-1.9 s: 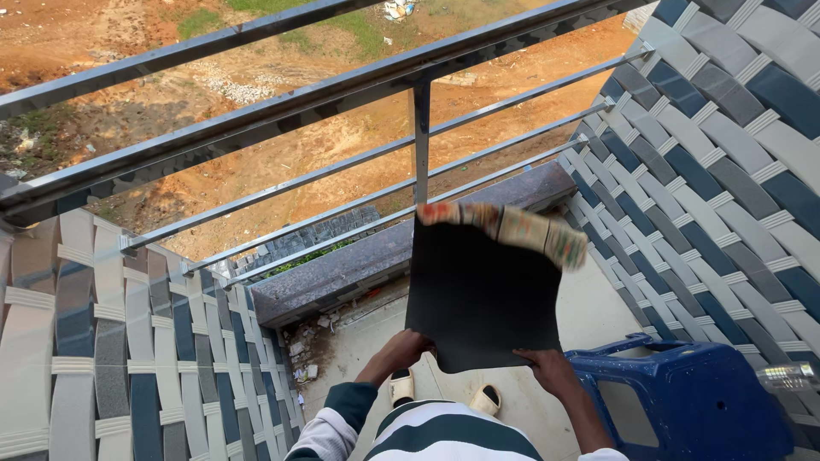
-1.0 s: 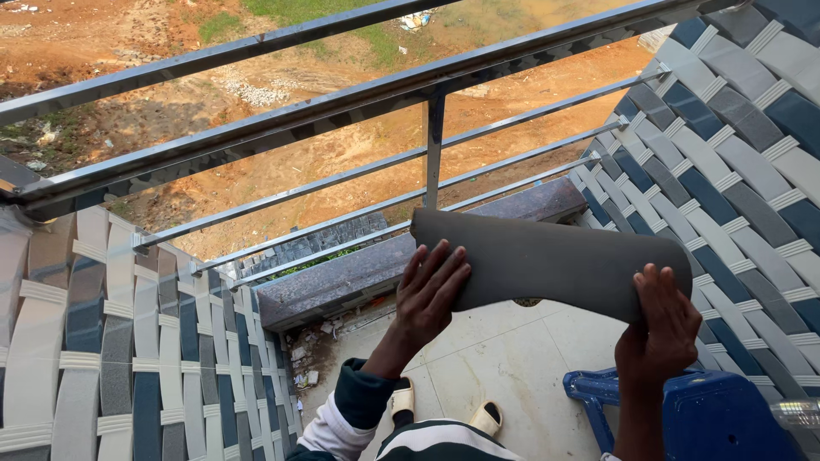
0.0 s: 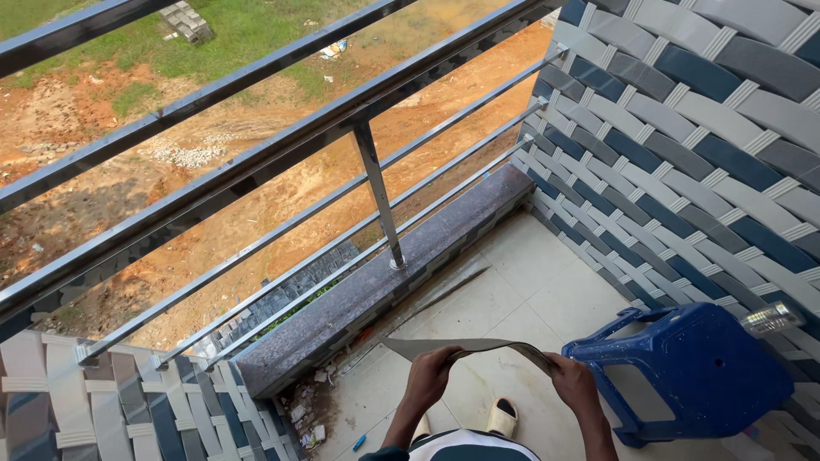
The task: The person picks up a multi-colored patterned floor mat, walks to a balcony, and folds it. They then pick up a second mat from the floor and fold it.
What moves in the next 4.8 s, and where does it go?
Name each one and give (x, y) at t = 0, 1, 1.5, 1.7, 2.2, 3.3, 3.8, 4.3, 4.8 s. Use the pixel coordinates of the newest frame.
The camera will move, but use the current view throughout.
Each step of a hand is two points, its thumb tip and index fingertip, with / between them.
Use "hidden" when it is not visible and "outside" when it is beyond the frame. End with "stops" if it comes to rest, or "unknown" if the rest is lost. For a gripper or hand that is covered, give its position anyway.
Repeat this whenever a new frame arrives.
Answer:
floral tile-patterned mat: (477, 347) (657, 397) (748, 454) outside outside outside hidden hidden hidden
left hand: (452, 360)/(458, 347) (598, 380)/(612, 385) (715, 423)/(724, 431) (746, 446)/(756, 456) outside outside unknown
right hand: (550, 363)/(543, 353) (633, 407)/(638, 399) (763, 457)/(771, 449) outside outside unknown

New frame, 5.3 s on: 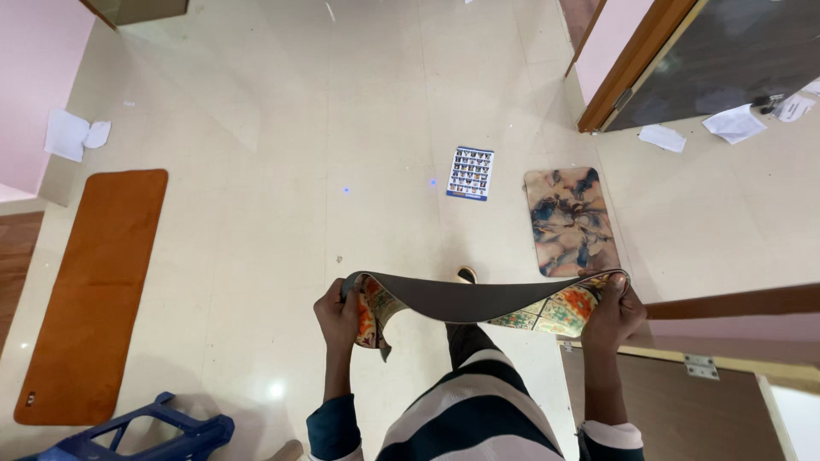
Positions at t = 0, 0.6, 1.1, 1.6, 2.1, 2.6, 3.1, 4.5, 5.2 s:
floral tile-patterned mat: (474, 302) (459, 105) outside outside outside outside outside (534, 32) (544, 16)
left hand: (355, 279)/(355, 290) (377, 68)/(375, 77) outside outside outside outside outside outside outside
right hand: (619, 270)/(593, 274) (569, 30)/(558, 54) outside outside outside outside outside (541, 47)/(542, 50) (532, 35)/(538, 39)

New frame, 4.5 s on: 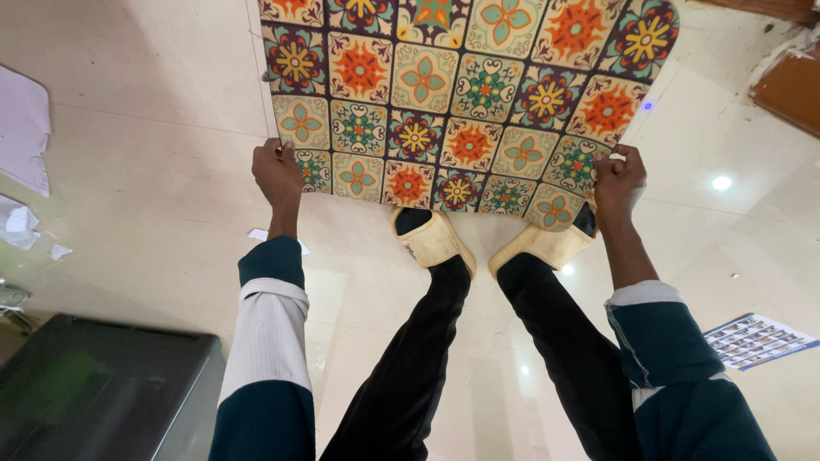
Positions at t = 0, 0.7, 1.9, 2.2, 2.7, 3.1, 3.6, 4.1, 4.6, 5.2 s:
floral tile-patterned mat: (455, 96) (454, 95) (439, 89) stops
left hand: (291, 145)/(284, 149) (384, 239)/(368, 221) outside outside outside outside outside outside outside outside
right hand: (595, 156)/(606, 155) (579, 210)/(594, 190) outside outside outside outside outside outside outside outside

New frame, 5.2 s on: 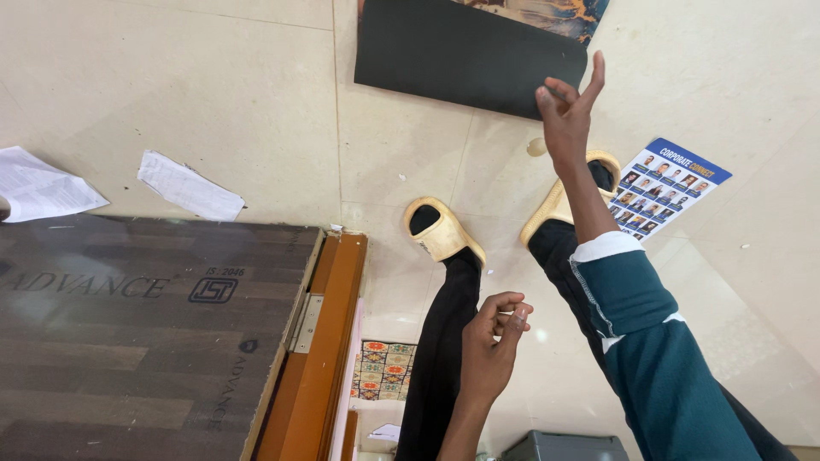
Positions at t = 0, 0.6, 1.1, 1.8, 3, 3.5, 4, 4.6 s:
marble-patterned mat: (474, 54) (473, 41) (484, 95) (493, 67) (503, 41) (499, 78) (732, 319) hidden
left hand: (527, 309)/(523, 299) (540, 307)/(536, 296) (553, 303)/(548, 295) (559, 301)/(553, 293) (563, 295)/(558, 290) (563, 293)/(561, 285) (552, 338)/(510, 300) unknown
right hand: (540, 92)/(597, 55) (515, 106)/(492, 80) (498, 190)/(480, 186) (491, 168)/(490, 114) (536, 75)/(545, 18) (555, 108)/(508, 77) (677, 296)/(629, 255) unknown

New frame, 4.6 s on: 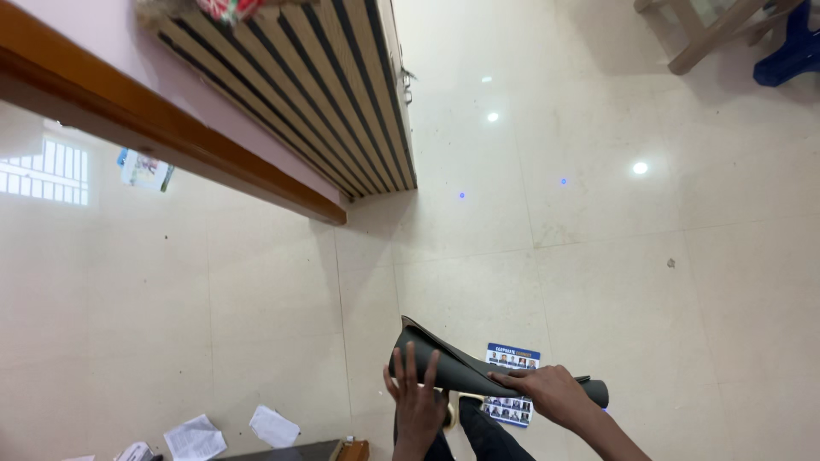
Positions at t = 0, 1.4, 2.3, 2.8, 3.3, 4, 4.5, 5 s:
marble-patterned mat: (484, 373) outside outside outside outside outside outside outside
left hand: (448, 392)/(433, 348) outside outside outside outside outside outside outside
right hand: (530, 386)/(487, 374) outside outside outside outside outside outside outside

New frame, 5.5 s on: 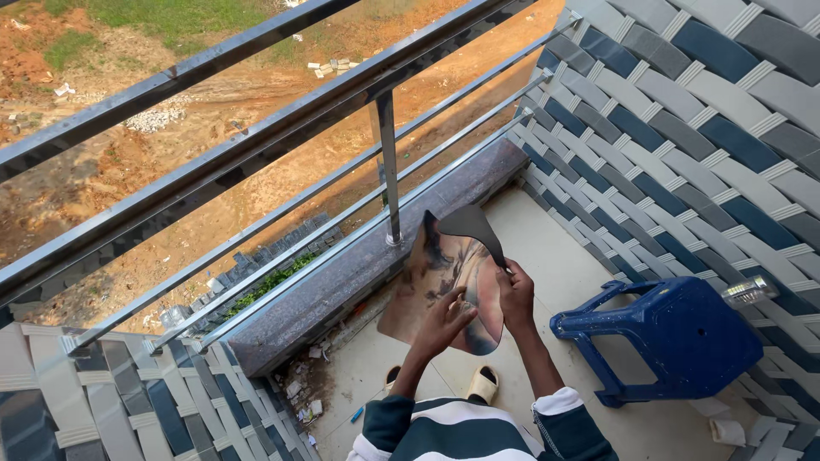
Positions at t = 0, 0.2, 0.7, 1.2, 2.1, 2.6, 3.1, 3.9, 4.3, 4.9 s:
marble-patterned mat: (443, 279) (469, 277) (481, 322) (478, 356) (511, 267) (467, 339) (529, 245) (499, 278) (463, 301) (532, 244)
left hand: (475, 314)/(455, 283) (495, 343)/(475, 282) (482, 324)/(498, 313) (462, 334)/(482, 326) (450, 244)/(453, 233) (437, 303)/(442, 300) (444, 268)/(457, 253) (437, 260)/(447, 250) (419, 315)/(428, 316) (440, 257)/(450, 241)
right hand: (497, 270)/(495, 260) (497, 277)/(498, 268) (526, 310)/(531, 311) (503, 341)/(494, 320) (598, 233)/(587, 220) (542, 311)/(535, 305) (617, 257)/(604, 241) (571, 253)/(553, 238) (532, 315)/(521, 309) (602, 241)/(587, 228)

